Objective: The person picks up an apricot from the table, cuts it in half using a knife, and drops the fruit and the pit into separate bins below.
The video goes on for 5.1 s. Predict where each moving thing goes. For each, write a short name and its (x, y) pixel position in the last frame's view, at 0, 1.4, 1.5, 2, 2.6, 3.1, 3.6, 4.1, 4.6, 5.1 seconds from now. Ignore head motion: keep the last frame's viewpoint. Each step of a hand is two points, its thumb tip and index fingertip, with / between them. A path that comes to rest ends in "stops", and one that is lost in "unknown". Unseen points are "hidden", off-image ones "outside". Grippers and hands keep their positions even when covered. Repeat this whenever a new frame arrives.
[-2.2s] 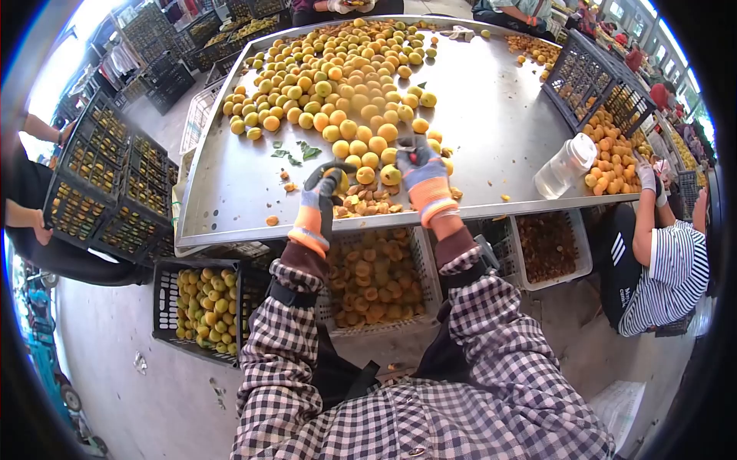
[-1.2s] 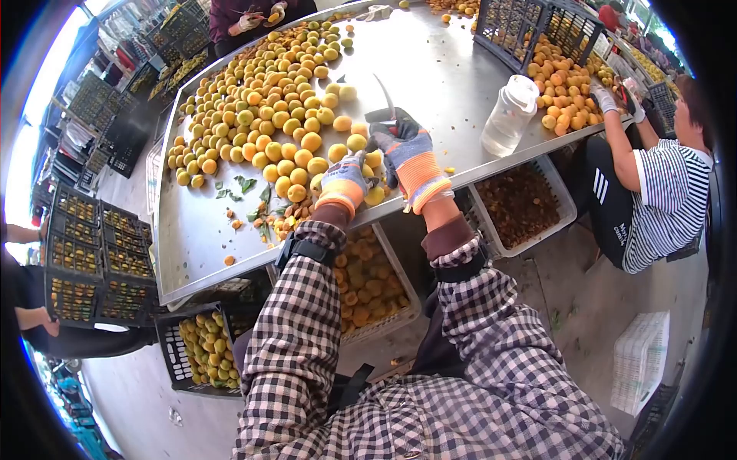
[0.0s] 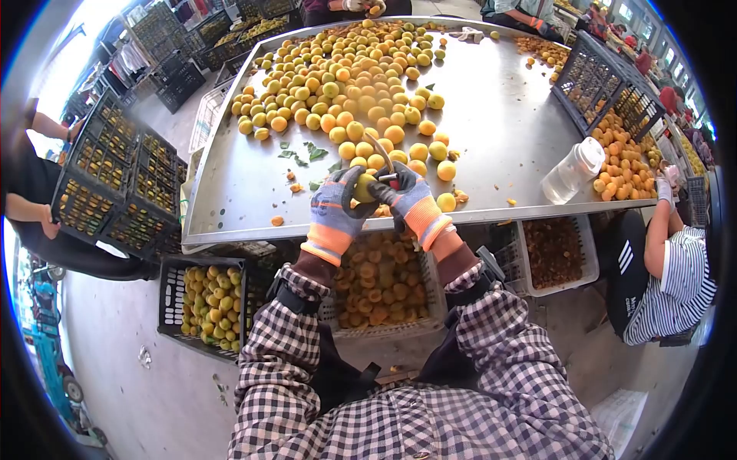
small curved knife: (386, 159) (365, 191) (366, 191) (357, 195) hidden hidden (321, 209) (341, 202) (352, 195) (371, 193)
yellow-green apricot: (365, 187) (342, 186) (342, 186) (334, 186) (301, 225) (310, 227) (327, 236) (348, 224) (361, 211) (367, 194)
left hand: (375, 201)/(362, 167) (359, 203)/(347, 168) (359, 204)/(347, 169) (344, 203)/(340, 168) (300, 229)/(305, 206) (317, 236)/(315, 212) (335, 245)/(350, 222) (344, 239)/(360, 214) (349, 209)/(376, 204) (367, 191)/(382, 189)
right hand: (368, 187)/(375, 177) (380, 211)/(379, 198) (379, 212)/(376, 198) (369, 220)/(367, 198) (332, 257)/(328, 251) (330, 261)/(324, 253) (345, 262)/(339, 243) (357, 258)/(354, 240) (364, 245)/(361, 232) (372, 225)/(378, 214)

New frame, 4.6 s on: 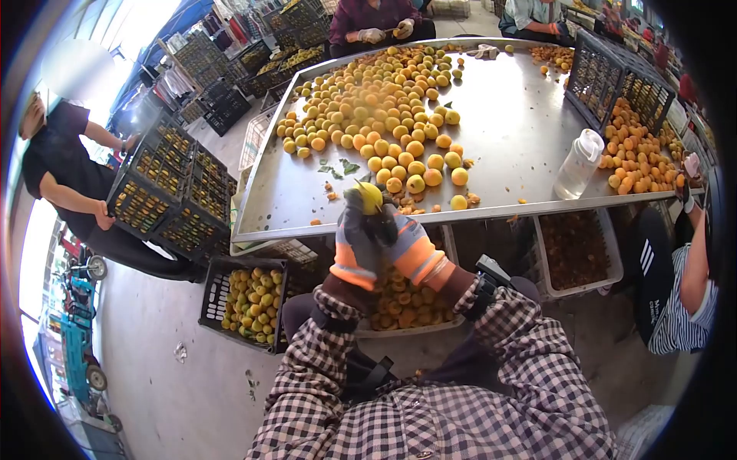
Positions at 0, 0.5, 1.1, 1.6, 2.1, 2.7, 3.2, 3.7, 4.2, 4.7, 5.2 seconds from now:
small curved knife: (366, 192) (385, 192) (371, 197) (370, 199) (358, 200) (360, 209) (361, 219) (377, 205) (379, 209) (371, 202) (370, 201)
yellow-green apricot: (367, 199) (375, 188) (363, 195) (363, 199) (363, 200) (369, 209) (372, 216) (374, 206) (369, 207) (366, 204) (372, 209)
left hand: (356, 196)/(380, 195) (374, 185)/(389, 186) (368, 205)/(366, 193) (364, 198)/(361, 189) (367, 204)/(366, 188) (372, 216)/(370, 196) (378, 228)/(368, 200) (374, 215)/(375, 199) (372, 213)/(379, 198) (369, 209)/(372, 191) (377, 217)/(376, 195)
right hand: (377, 232)/(374, 221) (385, 217)/(391, 210) (375, 220)/(379, 210) (380, 222)/(382, 204) (376, 221)/(367, 185) (374, 226)/(366, 194) (378, 233)/(369, 200) (382, 225)/(386, 197) (388, 232)/(390, 215) (379, 231)/(385, 216) (387, 234)/(386, 216)

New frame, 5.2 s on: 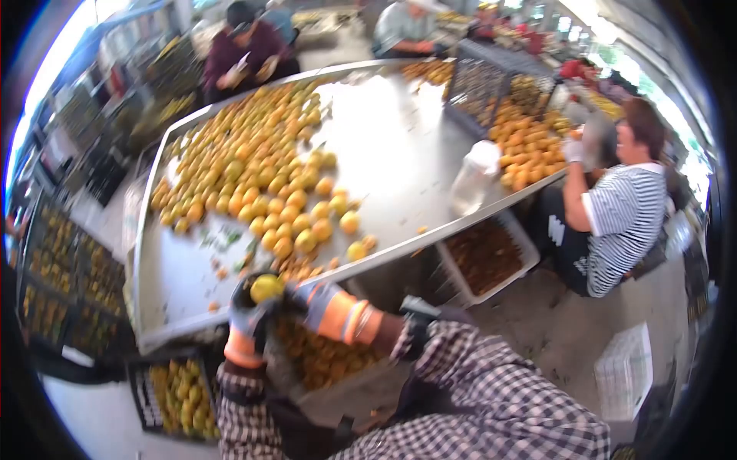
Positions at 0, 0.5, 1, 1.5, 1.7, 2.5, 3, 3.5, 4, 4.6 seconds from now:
left hand: (276, 299)/(267, 273) (272, 293)/(267, 272) (261, 296)/(267, 277) (259, 289)/(273, 273) (268, 289)/(268, 271) (248, 274)/(274, 273) (268, 277)/(272, 270) (282, 290)/(278, 274) (280, 286)/(282, 276) (282, 298)/(278, 279)
right hand: (291, 313)/(284, 293) (287, 312)/(276, 304) (274, 312)/(270, 301) (276, 309)/(280, 297) (279, 308)/(283, 295) (282, 303)/(284, 288) (289, 301)/(289, 279) (282, 304)/(265, 271) (294, 303)/(271, 273) (290, 310)/(265, 281)

